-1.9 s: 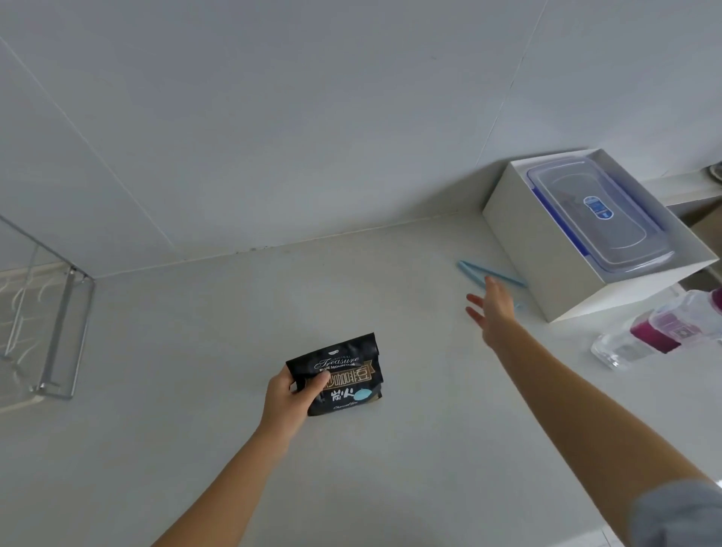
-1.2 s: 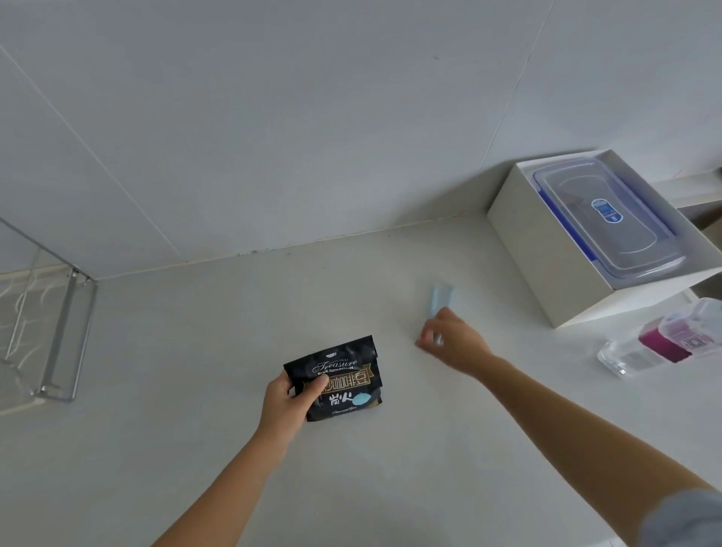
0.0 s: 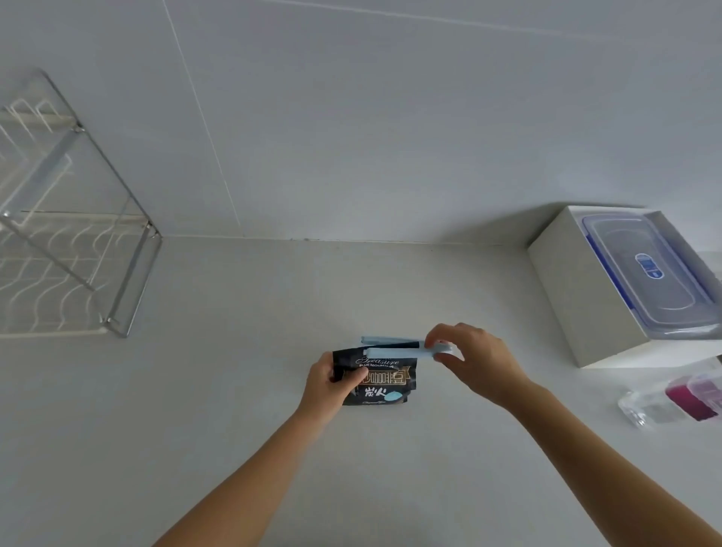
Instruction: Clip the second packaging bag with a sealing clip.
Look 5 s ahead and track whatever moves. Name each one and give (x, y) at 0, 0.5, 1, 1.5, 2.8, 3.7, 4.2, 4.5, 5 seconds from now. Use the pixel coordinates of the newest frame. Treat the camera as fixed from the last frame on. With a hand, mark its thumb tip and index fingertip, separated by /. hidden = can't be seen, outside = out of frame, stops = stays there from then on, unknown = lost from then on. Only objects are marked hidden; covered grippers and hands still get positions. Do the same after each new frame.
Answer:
black coffee bag: (377, 376) (375, 377) (363, 380) (363, 380) (355, 386) (351, 389) (359, 386) (357, 386) (354, 395)
light blue sealing clip: (406, 347) (369, 354) (355, 360) (350, 355) (363, 366) (365, 374) (371, 372) (371, 375) (363, 378)
left hand: (363, 369)/(356, 360) (366, 365)/(361, 355) (363, 366)/(362, 362) (360, 366)/(360, 360) (323, 370)/(328, 366) (317, 380)/(335, 384) (329, 377)/(331, 386) (330, 375)/(327, 387) (327, 374)/(325, 379)
right hand: (434, 352)/(427, 344) (399, 359)/(383, 323) (354, 360)/(345, 347) (353, 352)/(342, 345) (332, 374)/(332, 363) (331, 381)/(340, 374) (335, 375)/(337, 380) (336, 369)/(340, 379) (330, 383)/(334, 381)

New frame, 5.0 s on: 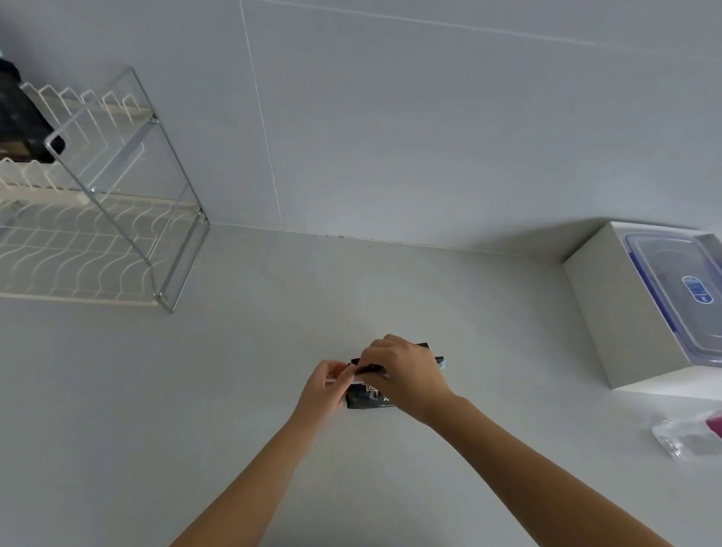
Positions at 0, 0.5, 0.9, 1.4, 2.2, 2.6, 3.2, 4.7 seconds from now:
black coffee bag: (379, 386) (375, 390) (390, 383) (406, 378) (404, 376) (407, 383) (398, 385) (395, 387)
light blue sealing clip: (389, 371) (379, 382) (393, 378) (393, 376) (398, 372) (401, 378) (397, 377) (393, 380)
left hand: (354, 364)/(352, 369) (346, 383)/(339, 387) (344, 361)/(346, 358) (426, 361)/(422, 359) (417, 364)/(408, 357) (412, 377)/(406, 378) (412, 377)/(417, 367) (386, 381)/(389, 369)
right hand: (358, 371)/(361, 370) (348, 381)/(349, 381) (427, 372)/(420, 363) (434, 364)/(428, 361) (419, 367)/(418, 357) (420, 378)/(418, 371) (424, 379)/(423, 370) (415, 371)/(411, 365)

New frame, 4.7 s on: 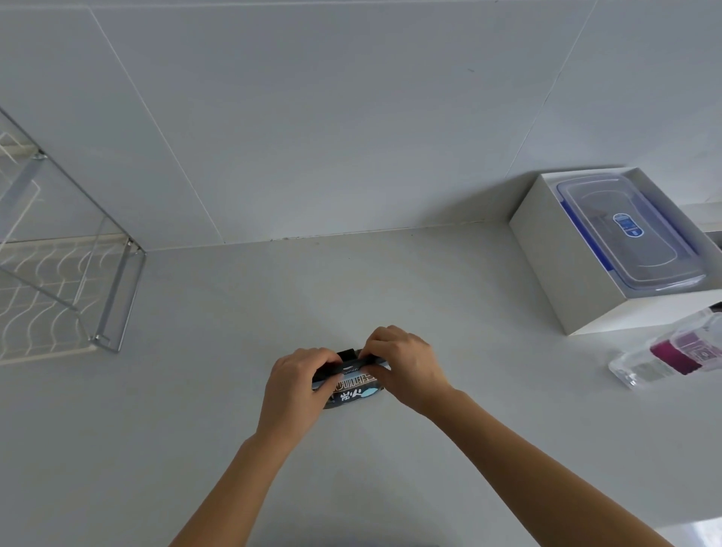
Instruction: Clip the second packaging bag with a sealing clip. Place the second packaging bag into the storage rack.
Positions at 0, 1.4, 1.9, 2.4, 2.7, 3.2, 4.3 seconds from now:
black coffee bag: (350, 381) (346, 384) (341, 380) (338, 361) (329, 353) (204, 320) outside
light blue sealing clip: (346, 376) (343, 375) (339, 374) (332, 351) (321, 335) (195, 293) outside
left hand: (340, 377)/(339, 366) (340, 380)/(340, 370) (324, 388)/(312, 348) (301, 366)/(301, 364) (315, 363)/(310, 344) (190, 354)/(168, 311) outside
right hand: (367, 361)/(363, 356) (358, 373)/(354, 362) (361, 370)/(353, 354) (381, 353)/(377, 342) (354, 372)/(349, 339) (247, 351)/(234, 316) outside

